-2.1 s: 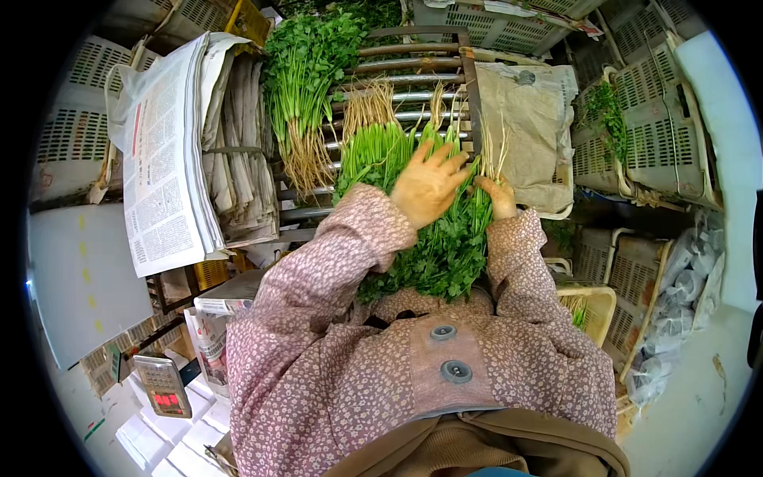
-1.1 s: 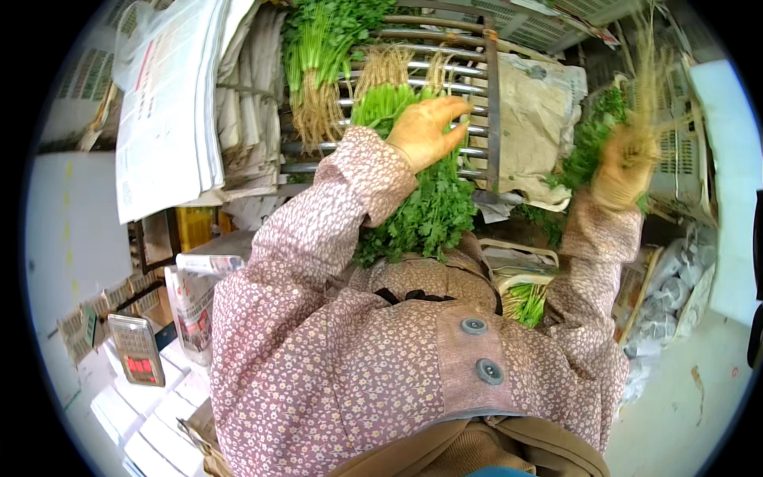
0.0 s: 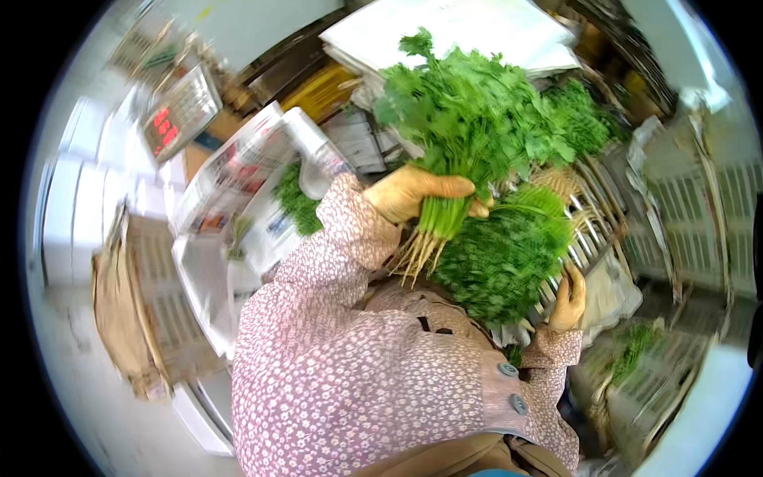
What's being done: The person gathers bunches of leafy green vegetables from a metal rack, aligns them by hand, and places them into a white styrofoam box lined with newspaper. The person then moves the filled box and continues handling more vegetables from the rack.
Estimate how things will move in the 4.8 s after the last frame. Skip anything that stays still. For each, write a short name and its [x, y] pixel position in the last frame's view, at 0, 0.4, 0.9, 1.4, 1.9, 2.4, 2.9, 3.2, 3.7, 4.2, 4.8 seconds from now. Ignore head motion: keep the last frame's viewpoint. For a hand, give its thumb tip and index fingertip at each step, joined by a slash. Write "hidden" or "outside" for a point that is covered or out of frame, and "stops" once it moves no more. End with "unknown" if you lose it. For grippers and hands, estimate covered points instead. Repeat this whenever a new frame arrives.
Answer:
small cilantro bunch: [459, 149] [211, 207] [260, 190] [291, 202] [299, 209] [310, 205] stops
left hand: [466, 182]/[482, 183] [237, 201]/[256, 188] [282, 199]/[293, 194] [315, 223]/[320, 225] [317, 231]/[320, 239] [326, 240]/[314, 243] [304, 225]/[298, 226] [434, 194]/[427, 184] [542, 221]/[527, 186] [555, 228]/[552, 178] [528, 207]/[516, 164]
right hand: [567, 278]/[570, 264] [560, 256]/[560, 245] [568, 263]/[570, 254] [571, 266]/[575, 259] [574, 269]/[583, 261] [580, 268]/[573, 255] [572, 273]/[570, 267] [580, 251]/[575, 255] [572, 217]/[562, 214] [574, 220]/[570, 239] [576, 214]/[574, 225]

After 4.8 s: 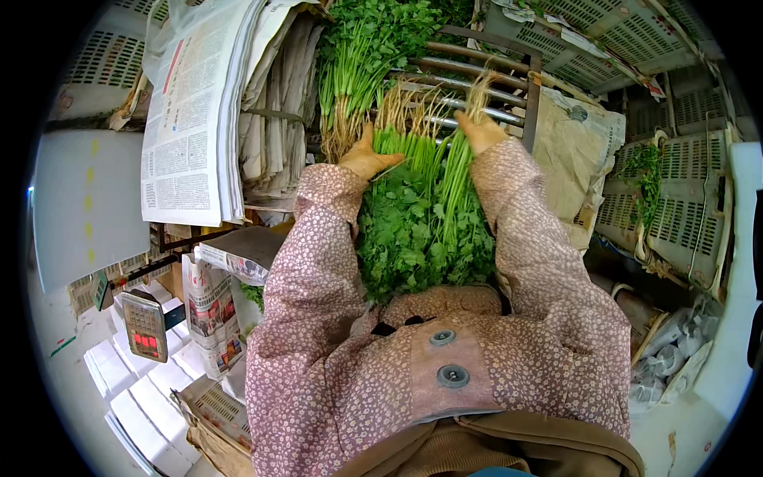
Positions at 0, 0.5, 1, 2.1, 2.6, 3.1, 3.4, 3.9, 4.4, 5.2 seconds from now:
large cilantro bunch: [426, 197] [437, 199] [439, 217] [440, 219] [452, 240] [599, 77] [441, 151] [439, 152] [431, 149] [438, 161]
left hand: [403, 160]/[365, 127] [423, 174]/[407, 129] [431, 188]/[434, 165] [429, 197]/[415, 170] [395, 208]/[391, 172] [358, 210]/[418, 189] [408, 189]/[434, 197] [412, 218]/[439, 225] [419, 227]/[436, 227] [416, 231]/[432, 227]
right hand: [460, 118]/[477, 122] [455, 132]/[446, 122] [430, 153]/[430, 136] [426, 161]/[423, 134] [486, 185]/[487, 162] [630, 121]/[626, 87] [417, 219]/[413, 207] [454, 245]/[455, 216] [450, 191]/[460, 184] [446, 226]/[458, 211]

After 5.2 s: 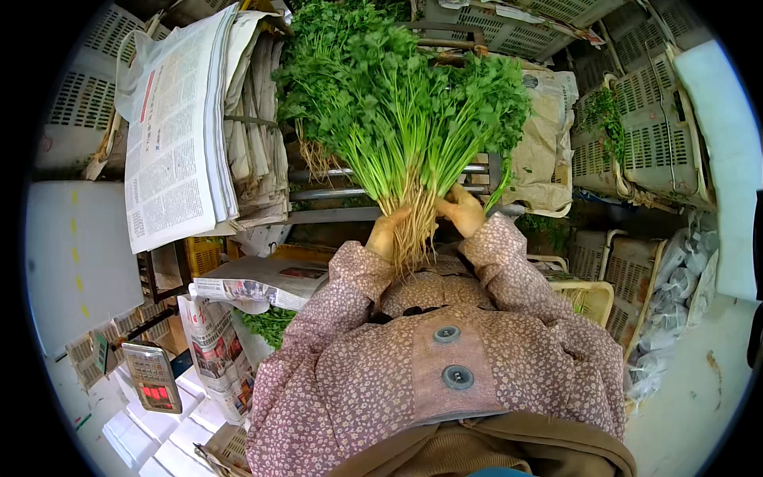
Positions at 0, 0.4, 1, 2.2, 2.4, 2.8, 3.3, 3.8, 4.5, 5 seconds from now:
large cilantro bunch: [411, 143] [421, 143] [414, 140] [393, 146] [395, 145] [400, 138] [413, 144] [396, 154] [426, 131] [426, 170]
small cilantro bunch: hidden hidden hidden [482, 142] [482, 144] [483, 138] [479, 136] [567, 38] [329, 57] [333, 72]
cilantro sprig: [502, 185] [495, 197] [580, 164] hidden hidden hidden hidden hidden hidden hidden
left hand: [407, 208]/[421, 203] [421, 217]/[434, 221] [422, 218]/[434, 220] [404, 209]/[417, 208] [405, 205]/[416, 207] [423, 202]/[446, 207] [455, 197]/[461, 207] [409, 243]/[414, 248] [463, 250]/[457, 254] [456, 249]/[457, 248]
right hand: [434, 199]/[441, 185] [488, 212]/[493, 210] [569, 162]/[560, 151] [469, 204]/[467, 212] [474, 208]/[458, 203] [469, 204]/[459, 213] [477, 200]/[468, 215] [631, 77]/[617, 89] [302, 99]/[303, 111] [509, 126]/[493, 133]

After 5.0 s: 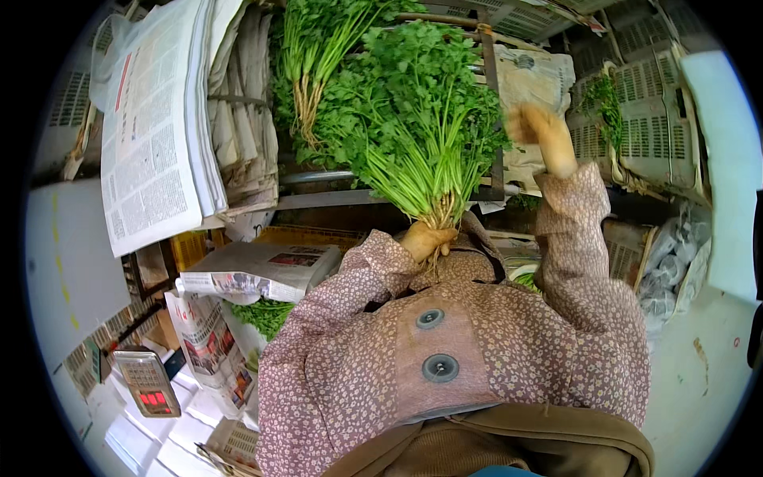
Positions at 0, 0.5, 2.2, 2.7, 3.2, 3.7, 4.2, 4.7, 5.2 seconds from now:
thin cilantro bunch: hidden hidden hidden hidden hidden hidden hidden [513, 156] [495, 149]
left hand: [455, 231]/[455, 230] [447, 222]/[450, 224] [434, 206]/[452, 205] [445, 213]/[452, 216] [443, 207]/[453, 211] [447, 213]/[450, 205] [453, 210]/[459, 215] [447, 213]/[455, 210] [447, 209]/[463, 209]
right hand: [517, 108]/[499, 114] [474, 195]/[465, 200] [452, 172]/[451, 173] [468, 171]/[474, 136] [456, 181]/[469, 150] [453, 173]/[465, 167] [456, 183]/[471, 168] [515, 188]/[511, 178] [487, 185]/[484, 186]

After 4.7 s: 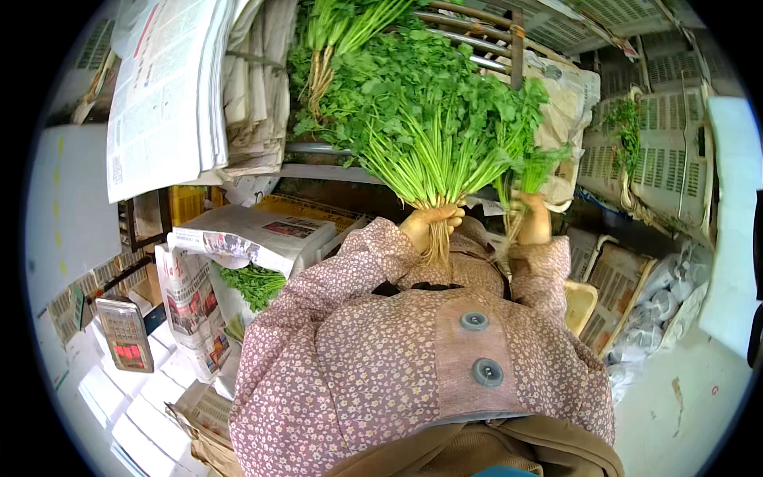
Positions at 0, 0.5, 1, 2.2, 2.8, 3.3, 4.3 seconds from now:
large cilantro bunch: [435, 137] [428, 140] [433, 133] [434, 150] [408, 162] [414, 160] [411, 151]
thin cilantro bunch: [528, 161] [511, 150] [522, 140] [519, 13] [343, 5] [340, 24] [353, 34]
left hand: [451, 206]/[460, 205] [452, 202]/[468, 205] [464, 206]/[472, 210] [451, 221]/[451, 219] [450, 226]/[449, 229] [452, 227]/[451, 233] [431, 219]/[442, 235]
right hand: [524, 194]/[522, 183] [497, 185]/[493, 185] [508, 186]/[505, 175] [582, 61]/[550, 38] [321, 39]/[323, 43] [342, 70]/[327, 37] [446, 199]/[421, 214]

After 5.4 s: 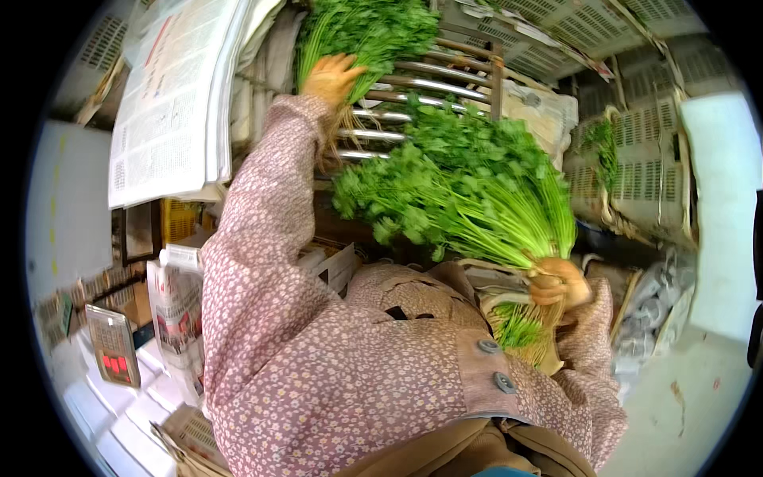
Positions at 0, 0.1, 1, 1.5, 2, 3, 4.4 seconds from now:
large cilantro bunch: [483, 197] [516, 205] [428, 145] [435, 149] [433, 151] [430, 155] [415, 152]
left hand: [351, 80]/[363, 64] [357, 78]/[369, 64] [426, 194]/[434, 192] [438, 211]/[446, 212] [428, 200]/[437, 202] [436, 212]/[441, 215] [433, 211]/[441, 210]
right hand: [540, 261]/[535, 275] [574, 265]/[568, 279] [426, 213]/[432, 201] [457, 193]/[473, 191] [437, 204]/[444, 203] [514, 195]/[508, 201] [467, 213]/[455, 212]

